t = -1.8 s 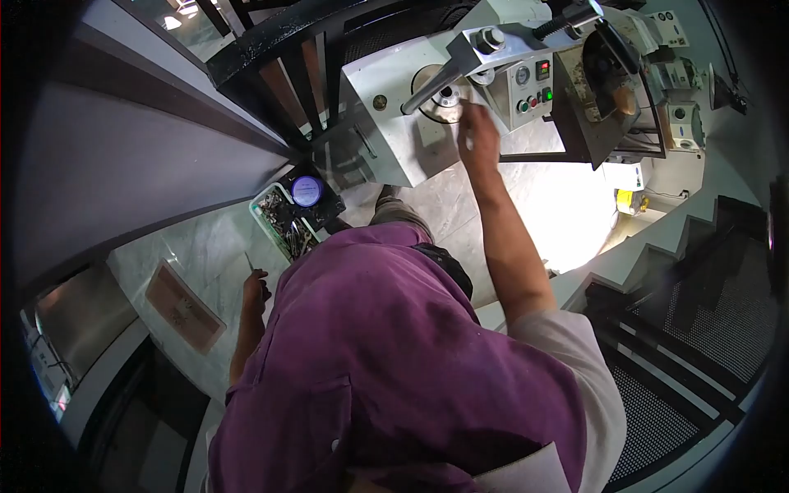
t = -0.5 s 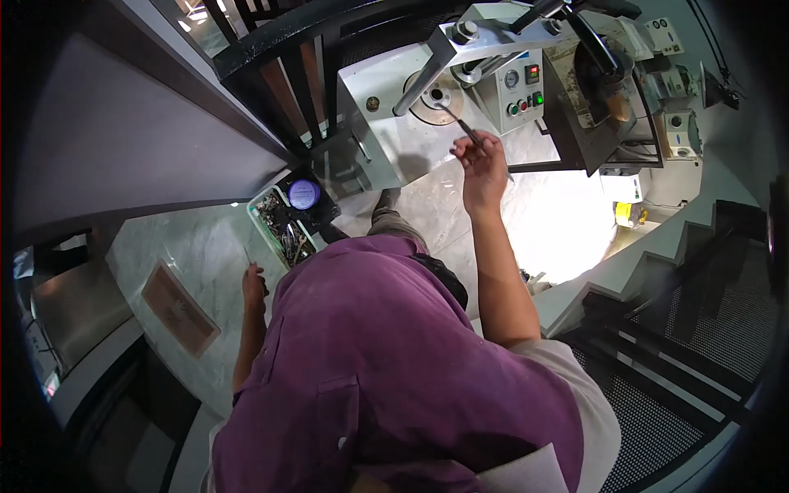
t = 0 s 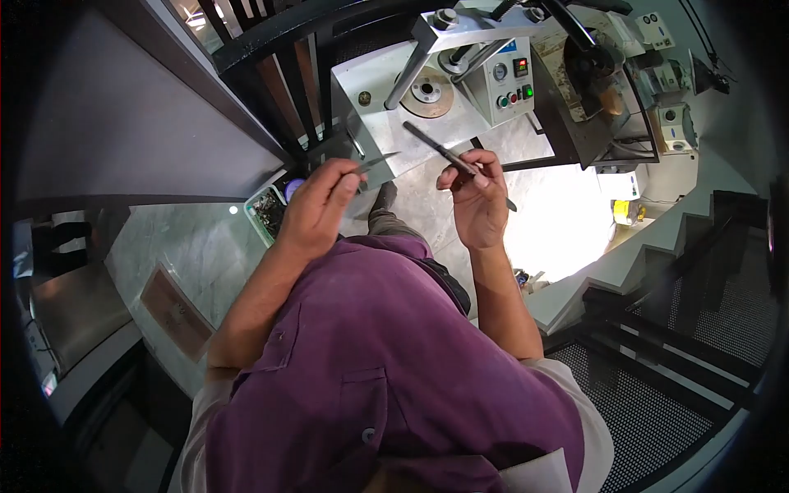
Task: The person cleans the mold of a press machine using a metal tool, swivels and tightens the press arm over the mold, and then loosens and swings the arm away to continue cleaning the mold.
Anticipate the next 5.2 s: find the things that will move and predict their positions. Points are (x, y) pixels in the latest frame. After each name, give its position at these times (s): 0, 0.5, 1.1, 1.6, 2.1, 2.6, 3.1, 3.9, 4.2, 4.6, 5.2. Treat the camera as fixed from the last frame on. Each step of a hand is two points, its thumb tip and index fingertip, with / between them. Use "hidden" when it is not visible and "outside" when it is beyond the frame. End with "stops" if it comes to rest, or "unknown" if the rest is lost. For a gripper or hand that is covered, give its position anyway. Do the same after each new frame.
long flat metal scraper: (459, 164) (558, 138) outside (443, 30) (430, 68) (428, 61) (429, 74) (433, 73) (429, 66) (436, 76) (434, 72)
small thin pointed blade tool: (367, 164) (266, 205) (363, 271) (452, 296) (437, 292) (442, 293) (441, 294) (442, 294) (442, 294) (438, 295) (431, 296)
left hand: (348, 174)/(356, 169) (264, 207)/(273, 211) (364, 268)/(373, 267) (449, 292)/(456, 289) (438, 287)/(444, 282) (441, 288)/(447, 284) (439, 290)/(446, 286) (442, 289)/(448, 285) (441, 289)/(447, 285) (438, 289)/(444, 285) (430, 291)/(436, 286)
right hand: (483, 173)/(465, 156) (572, 137)/(564, 130) outside (420, 45)/(420, 45) (416, 44)/(418, 44) (419, 43)/(422, 43) (419, 43)/(422, 44) (420, 40)/(425, 42) (420, 40)/(424, 42) (420, 38)/(425, 41) (425, 25)/(431, 32)

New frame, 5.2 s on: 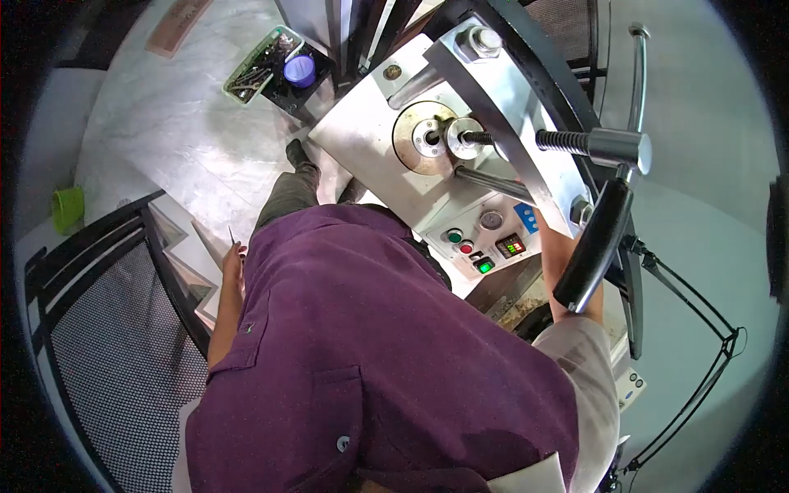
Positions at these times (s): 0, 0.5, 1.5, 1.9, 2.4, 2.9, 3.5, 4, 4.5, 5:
long flat metal scraper: (446, 126) (445, 137) (443, 156) (458, 181) (434, 151) (438, 148) (458, 183) (461, 167) (446, 166) (438, 177)
small thin pointed blade tool: (233, 242) (221, 177) (211, 125) (199, 161) (202, 108) (208, 153) (214, 138) (211, 131) (202, 109) (196, 107)
left hand: (237, 238)/(245, 243) (226, 177)/(229, 182) (217, 126)/(217, 137) (205, 159)/(208, 166) (208, 110)/(209, 121) (213, 151)/(213, 162) (219, 140)/(220, 151) (217, 133)/(216, 144) (205, 113)/(204, 123) (200, 109)/(198, 120)
right hand: (505, 91)/(502, 107) (612, 248)/(601, 223) (444, 148)/(452, 153) (484, 190)/(463, 178) (437, 142)/(447, 138) (440, 139)/(449, 135) (483, 193)/(463, 184) (469, 157)/(458, 161) (460, 165)/(454, 159) (452, 186)/(452, 171)

